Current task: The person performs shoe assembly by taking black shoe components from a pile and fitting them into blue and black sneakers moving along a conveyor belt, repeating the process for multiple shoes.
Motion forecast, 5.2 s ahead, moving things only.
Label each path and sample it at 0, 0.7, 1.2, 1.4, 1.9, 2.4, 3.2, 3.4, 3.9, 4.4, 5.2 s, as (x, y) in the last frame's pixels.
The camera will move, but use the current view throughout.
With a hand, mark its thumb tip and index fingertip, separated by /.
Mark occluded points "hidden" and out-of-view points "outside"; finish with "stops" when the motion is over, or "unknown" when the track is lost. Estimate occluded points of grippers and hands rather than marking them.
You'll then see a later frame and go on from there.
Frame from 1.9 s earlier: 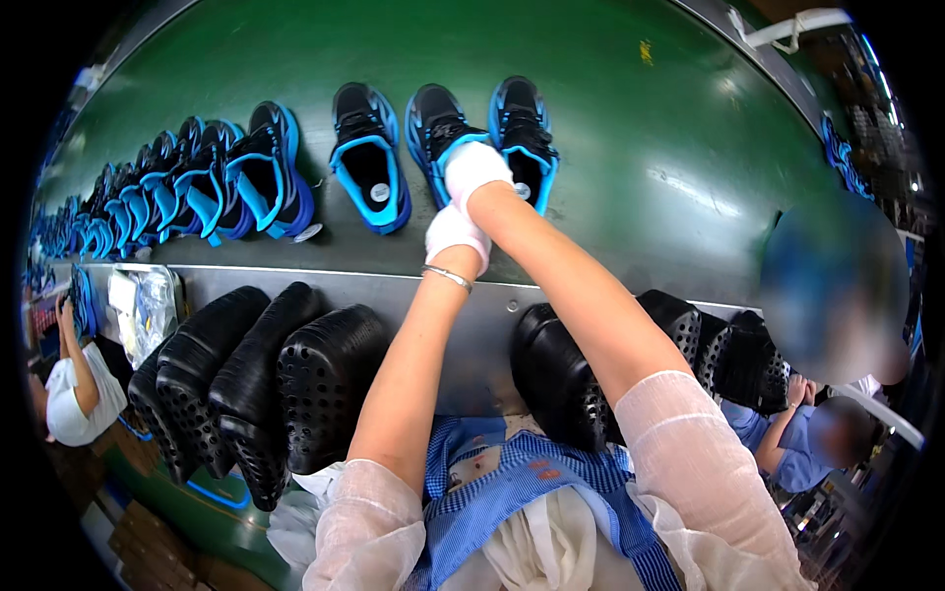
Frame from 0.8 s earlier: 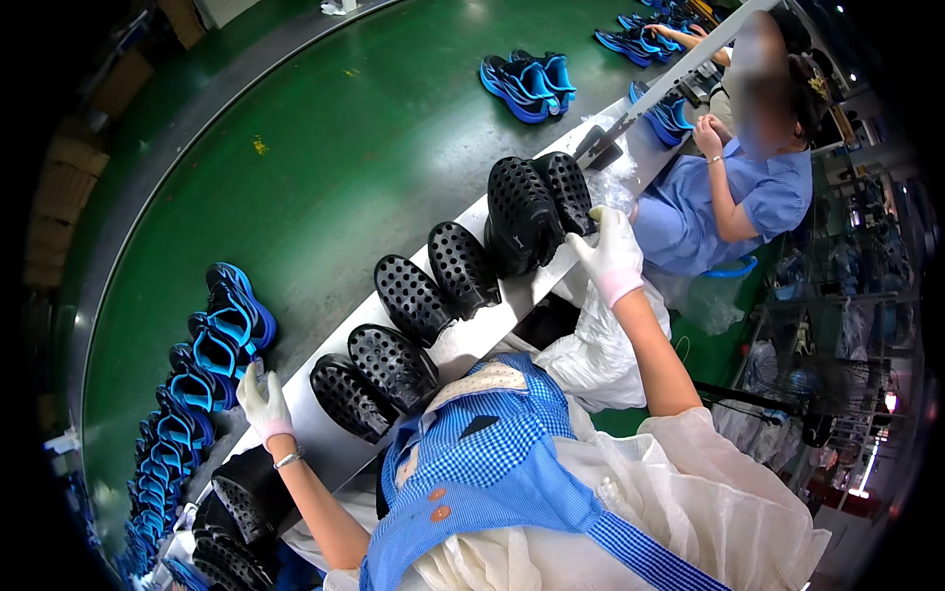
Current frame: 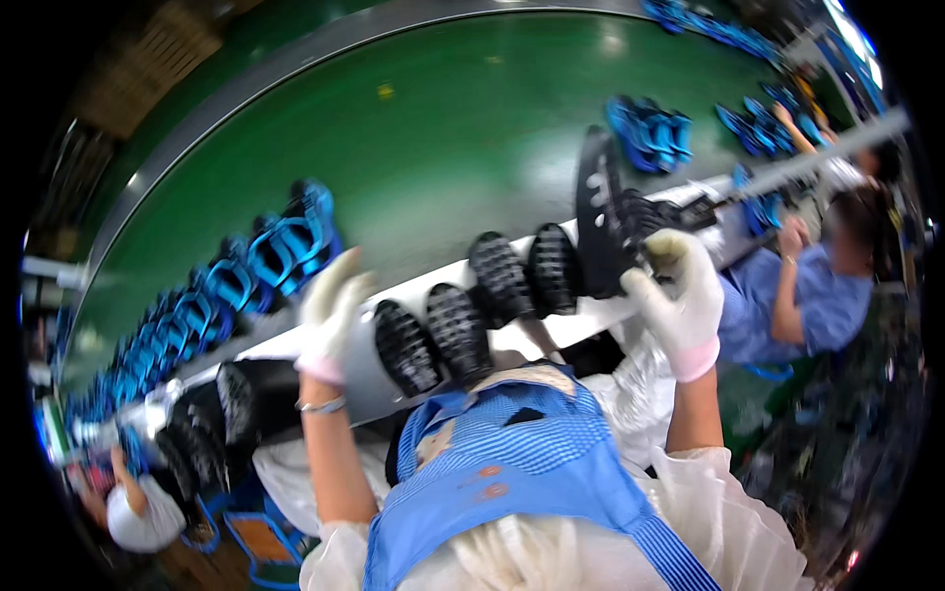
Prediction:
black and blue sneaker: (313, 222) (313, 222) (306, 221) (313, 228) (317, 224) (318, 229) (312, 249) (317, 250) (309, 247) (312, 244) (303, 246)
black and blue sneaker: (635, 134) (635, 134) (635, 134) (635, 134) (635, 134) (635, 134) (620, 132) (629, 136) (602, 141) (479, 143) (375, 191)
black and blue sneaker: (667, 133) (667, 133) (667, 133) (667, 133) (667, 133) (667, 133) (644, 121) (660, 128) (627, 125) (534, 130) (428, 172)
black perforated shoe insert: (598, 211) (315, 261) (328, 250) (331, 239) hidden hidden hidden hidden hidden hidden hidden
left hand: (356, 283)/(354, 257) (307, 287)/(329, 269) (344, 260)/(332, 249) (364, 268)/(351, 250) (362, 256)/(363, 260) (370, 275)/(369, 272) (342, 283)/(327, 283) (341, 285)/(327, 281) (341, 284)/(328, 282) (346, 278)/(333, 269) (329, 281)/(318, 262)
right hand: (628, 275)/(654, 245) (330, 294)/(358, 284) (340, 249)/(363, 237) (332, 231)/(353, 219) (328, 241)/(335, 239) (302, 228)/(306, 226) (631, 119)/(640, 116) (662, 168)/(660, 154) (602, 147)/(612, 154) (500, 176)/(516, 169) (443, 226)/(449, 216)

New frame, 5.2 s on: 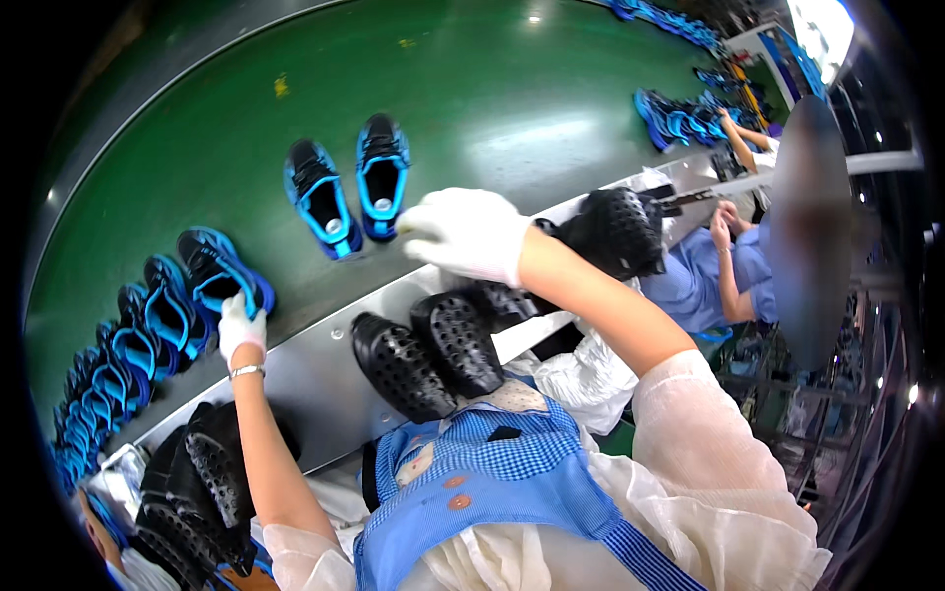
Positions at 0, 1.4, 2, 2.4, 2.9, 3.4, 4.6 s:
black and blue sneaker: (224, 272) (200, 289) stops
black and blue sneaker: (322, 198) (322, 198) (322, 198) (322, 198) (303, 209) (297, 211) (289, 215)
black perforated shoe insert: hidden (657, 230) (346, 314) (327, 257) (310, 212) hidden hidden
left hand: (261, 311)/(245, 290) (332, 329)/(316, 307) (304, 282)/(326, 273) (299, 228)/(279, 226) (285, 190)/(281, 178) (351, 261)/(337, 247) (328, 254)/(325, 252)
right hand: (414, 248)/(414, 232) (675, 274)/(686, 246) (379, 345)/(388, 288) (346, 271)/(369, 259) (330, 218)/(350, 211) (310, 219)/(302, 207) (311, 232)/(325, 229)

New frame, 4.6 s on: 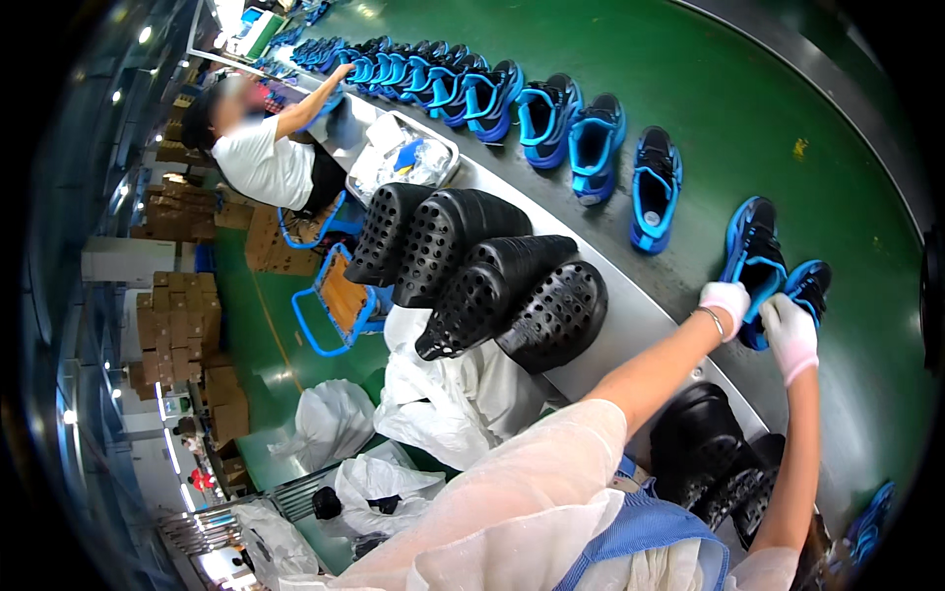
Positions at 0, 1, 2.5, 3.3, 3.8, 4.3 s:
black and blue sneaker: (754, 260) (699, 210) stops
black and blue sneaker: (802, 295) (802, 295) (802, 295) (770, 256) (773, 254) (766, 245)
black perforated shoe insert: hidden (798, 560) (757, 389) (759, 326) (766, 278) hidden
left hand: (733, 310)/(732, 304) (690, 330)/(700, 315) (765, 402)/(766, 410) (725, 298)/(732, 276) (748, 323)/(753, 309) (735, 317)/(730, 312)
right hand: (767, 306)/(769, 314) (762, 580)/(779, 580) (751, 463)/(776, 427) (770, 356)/(776, 375) (772, 290)/(777, 307) (752, 255)/(751, 271)

